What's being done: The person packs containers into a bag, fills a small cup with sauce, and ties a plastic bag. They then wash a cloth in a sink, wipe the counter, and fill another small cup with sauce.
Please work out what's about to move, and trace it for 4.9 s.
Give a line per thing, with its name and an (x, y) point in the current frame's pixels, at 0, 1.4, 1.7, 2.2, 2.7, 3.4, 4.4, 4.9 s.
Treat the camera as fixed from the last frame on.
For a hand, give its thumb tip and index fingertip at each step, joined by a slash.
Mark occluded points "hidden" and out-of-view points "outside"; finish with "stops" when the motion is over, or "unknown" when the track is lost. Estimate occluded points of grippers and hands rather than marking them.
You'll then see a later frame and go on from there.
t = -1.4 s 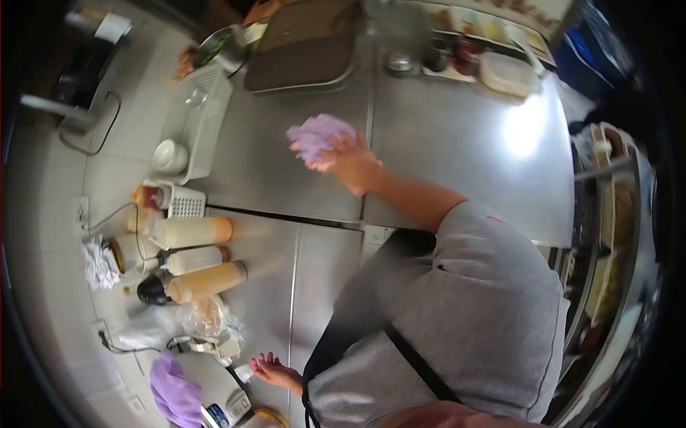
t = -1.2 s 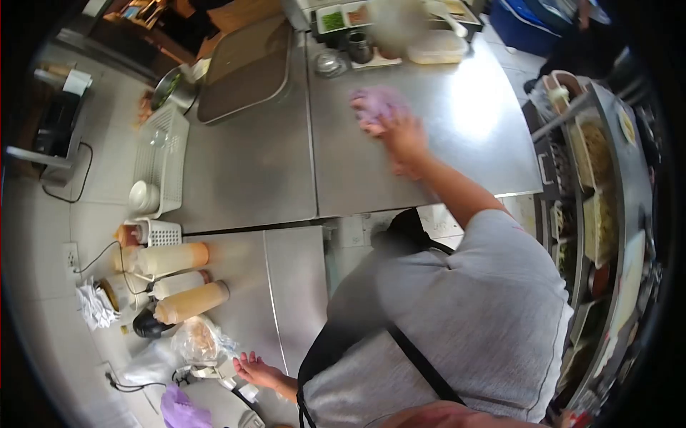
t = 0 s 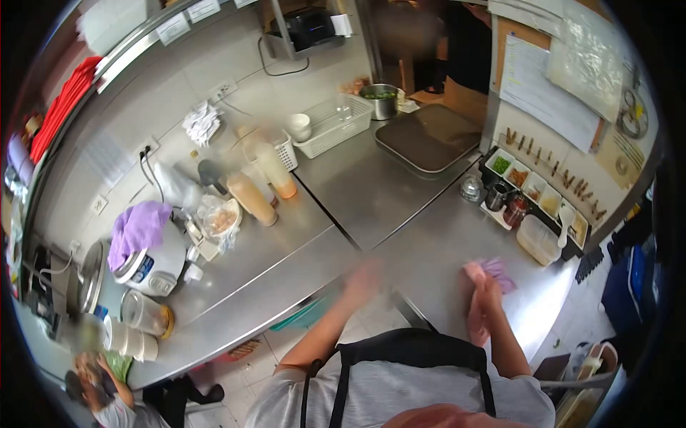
purple and pink cleaning cloths: (489, 275) (246, 272) (232, 269) (234, 235) (263, 244) (280, 228) (266, 229) (273, 237)
small white sauce cup: hidden hidden hidden hidden hidden hidden (328, 115) (330, 170)
left hand: (381, 280)/(377, 262) (241, 261)/(243, 256) (218, 267)/(218, 261) (229, 259)/(230, 252) (246, 266)/(235, 263) (293, 241)/(286, 228) (281, 240)/(272, 229) (285, 246)/(273, 233)
right hand: (477, 280)/(480, 275) (274, 260)/(268, 252) (261, 249)/(257, 245) (264, 229)/(262, 225) (288, 223)/(284, 213) (325, 150)/(325, 146) (327, 114)/(326, 108) (325, 180)/(322, 173)

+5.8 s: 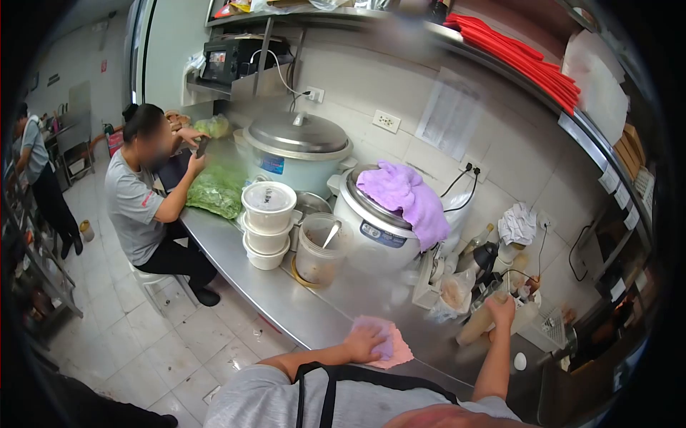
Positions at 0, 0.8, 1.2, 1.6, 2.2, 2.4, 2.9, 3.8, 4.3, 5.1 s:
squeeze bottle of tan sauce: (482, 319) (407, 277) (407, 306) (401, 319) (395, 309) (416, 312) (467, 339) (520, 369) (542, 374) (546, 359)
small clear nozzle cap: hidden hidden hidden hidden (433, 267) (449, 274) (473, 309) (519, 347) (473, 338) (472, 331)
left hand: (379, 355)/(386, 337) (355, 265)/(362, 264) (379, 294)/(394, 316) (395, 315)/(417, 304) (399, 311)/(410, 291) (421, 312)/(425, 284) (484, 328)/(485, 302) (527, 354)/(521, 339) (483, 342)/(470, 334) (476, 336)/(467, 333)
right hand: (489, 302)/(505, 295) (435, 273)/(444, 254) (430, 280)/(427, 258) (430, 294)/(424, 267) (434, 307)/(448, 275) (403, 336)/(423, 301) (466, 367)/(482, 341) (526, 386)/(538, 367) (546, 379)/(550, 364) (550, 358)/(549, 350)

